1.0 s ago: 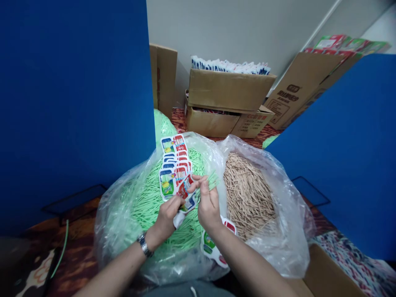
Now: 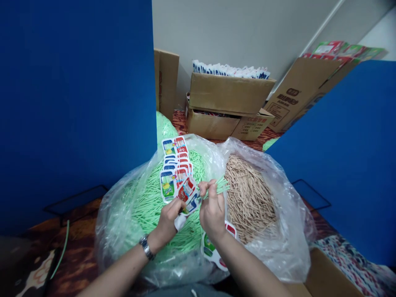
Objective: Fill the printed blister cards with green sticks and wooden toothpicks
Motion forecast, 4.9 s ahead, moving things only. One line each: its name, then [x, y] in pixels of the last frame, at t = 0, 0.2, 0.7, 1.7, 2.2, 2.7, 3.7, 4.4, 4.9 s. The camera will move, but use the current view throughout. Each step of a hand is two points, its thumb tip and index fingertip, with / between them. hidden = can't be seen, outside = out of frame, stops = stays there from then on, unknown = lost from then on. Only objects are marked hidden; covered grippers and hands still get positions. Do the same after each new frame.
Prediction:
printed blister card: [189, 196] [189, 196] [189, 197] [188, 200] [187, 208] [184, 201] [176, 187] [176, 178] [177, 173]
bunch of green sticks: [217, 187] [216, 186] [210, 188] [196, 191] hidden hidden hidden hidden hidden
left hand: [186, 211]/[185, 214] [189, 211]/[186, 215] [187, 212]/[185, 214] [189, 210]/[185, 214] [185, 207]/[182, 210] [184, 202]/[183, 197] [170, 188]/[165, 171] [169, 179]/[163, 163] [171, 173]/[162, 157]
right hand: [214, 185]/[203, 195] [213, 185]/[202, 198] [210, 185]/[194, 190] [196, 192]/[195, 180] [199, 187]/[193, 183] [195, 194]/[194, 191] [181, 176]/[189, 163] [182, 156]/[184, 155] [178, 162]/[183, 150]

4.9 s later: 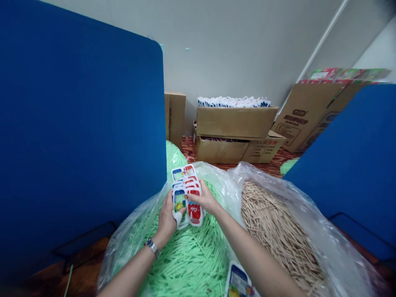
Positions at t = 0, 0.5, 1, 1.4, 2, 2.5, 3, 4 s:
printed blister card: [187, 206] [187, 191] [214, 222] hidden hidden hidden hidden hidden
stack of filled blister cards: [187, 192] [186, 184] [211, 210] [271, 270] [276, 295] outside outside outside
left hand: [182, 207]/[172, 188] [180, 189]/[174, 180] [203, 224]/[195, 196] [253, 281]/[243, 250] outside/[250, 276] outside/[242, 274] outside/[242, 274] outside/[243, 279]
right hand: [188, 194]/[193, 181] [187, 178]/[190, 173] [221, 216]/[220, 195] outside/[278, 255] outside/[272, 280] outside/[261, 284] outside/[260, 271] outside/[262, 276]

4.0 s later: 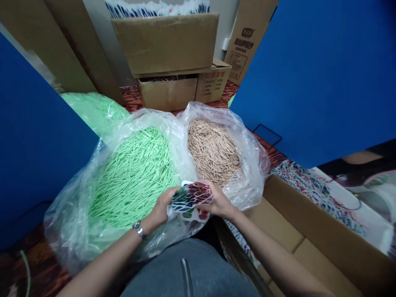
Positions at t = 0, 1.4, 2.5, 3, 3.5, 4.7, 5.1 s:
stack of filled blister cards: [191, 197] [187, 197] [184, 200] [189, 196] [233, 197] [259, 254] [259, 258]
left hand: [180, 204]/[185, 190] [180, 203]/[185, 193] [181, 204]/[186, 193] [181, 204]/[186, 194] [217, 209]/[219, 199] [258, 281]/[257, 272] [248, 265]/[245, 261]
right hand: [196, 207]/[197, 182] [186, 212]/[178, 206] [186, 211]/[187, 201] [201, 212]/[204, 176] [238, 212]/[238, 177] [262, 260]/[264, 231] [257, 253]/[256, 230]

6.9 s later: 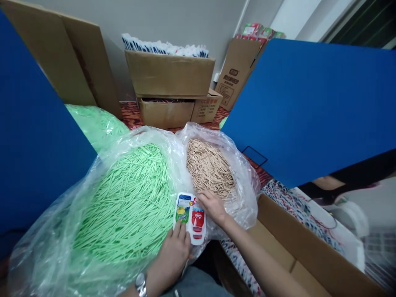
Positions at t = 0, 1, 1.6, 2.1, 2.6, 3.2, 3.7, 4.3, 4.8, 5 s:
printed blister card: [190, 218] [186, 212] [188, 208] [183, 208] [186, 212] [185, 211] [182, 202] [184, 196] [177, 195] [177, 200]
bunch of wooden toothpicks: hidden hidden hidden hidden hidden [223, 169] [213, 176] [207, 172] hidden hidden
left hand: [193, 255]/[190, 233] [192, 222]/[186, 224] [196, 217]/[192, 221] [192, 218]/[190, 217] [195, 219]/[192, 221] [195, 216]/[193, 216] [192, 209]/[188, 210] [185, 202]/[179, 212] [185, 203]/[180, 198] [178, 203]/[172, 207]
right hand: [198, 199]/[198, 200] [190, 201]/[190, 203] [194, 198]/[198, 205] [223, 180]/[222, 175] [223, 180]/[219, 178] [222, 168]/[218, 167] [214, 167]/[212, 170] [201, 175]/[197, 175] [188, 186]/[183, 182] [185, 192]/[184, 191]

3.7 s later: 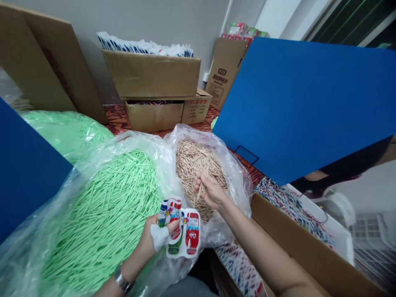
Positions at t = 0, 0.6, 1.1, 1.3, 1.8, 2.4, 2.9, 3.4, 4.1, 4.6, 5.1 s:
printed blister card: [170, 214] [169, 209] [162, 208] [162, 214] [144, 217] [88, 204] [83, 204] [82, 205] [90, 206] [94, 209] [96, 209]
bunch of wooden toothpicks: [202, 183] [192, 183] hidden hidden hidden hidden hidden hidden hidden hidden hidden
left hand: [180, 222]/[176, 222] [172, 214]/[165, 225] [171, 216]/[167, 209] [164, 217]/[158, 221] [146, 223]/[137, 234] [95, 215]/[92, 215] [91, 213]/[89, 213] [90, 215]/[89, 214] [95, 216]/[95, 215] [99, 217]/[100, 215] [103, 219]/[104, 215]
right hand: [202, 174]/[201, 176] [185, 187]/[181, 186] [172, 199]/[167, 193] [170, 205]/[169, 203] [157, 207]/[149, 202] [142, 199]/[136, 197] [132, 193]/[130, 195] [135, 177]/[140, 179] [144, 191]/[142, 193] [135, 171]/[139, 178] [141, 167]/[142, 173]

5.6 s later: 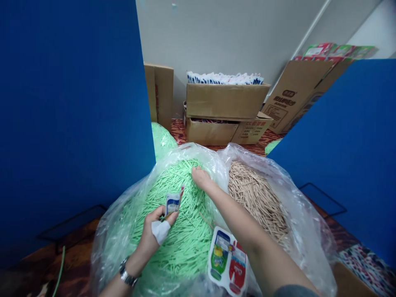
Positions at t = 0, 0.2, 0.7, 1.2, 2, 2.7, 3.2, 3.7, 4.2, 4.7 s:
printed blister card: [174, 203] [176, 205] [184, 206] [184, 209] [178, 208] [169, 213] [174, 193] [177, 177] [181, 175] [181, 175]
bunch of green sticks: [192, 169] [192, 169] [209, 181] [194, 194] hidden hidden hidden hidden hidden hidden
printed blister card: [228, 262] [228, 262] [228, 262] [228, 262] [228, 262] [228, 262] [228, 262] [228, 262] [232, 254] [223, 246]
right hand: [195, 173]/[193, 173] [193, 175]/[193, 175] [210, 171]/[205, 175] [192, 197]/[184, 193] [195, 193]/[191, 190] [234, 198]/[233, 186] [235, 246]/[236, 238] [235, 237]/[241, 240] [246, 236]/[245, 242] [236, 240]/[237, 247]

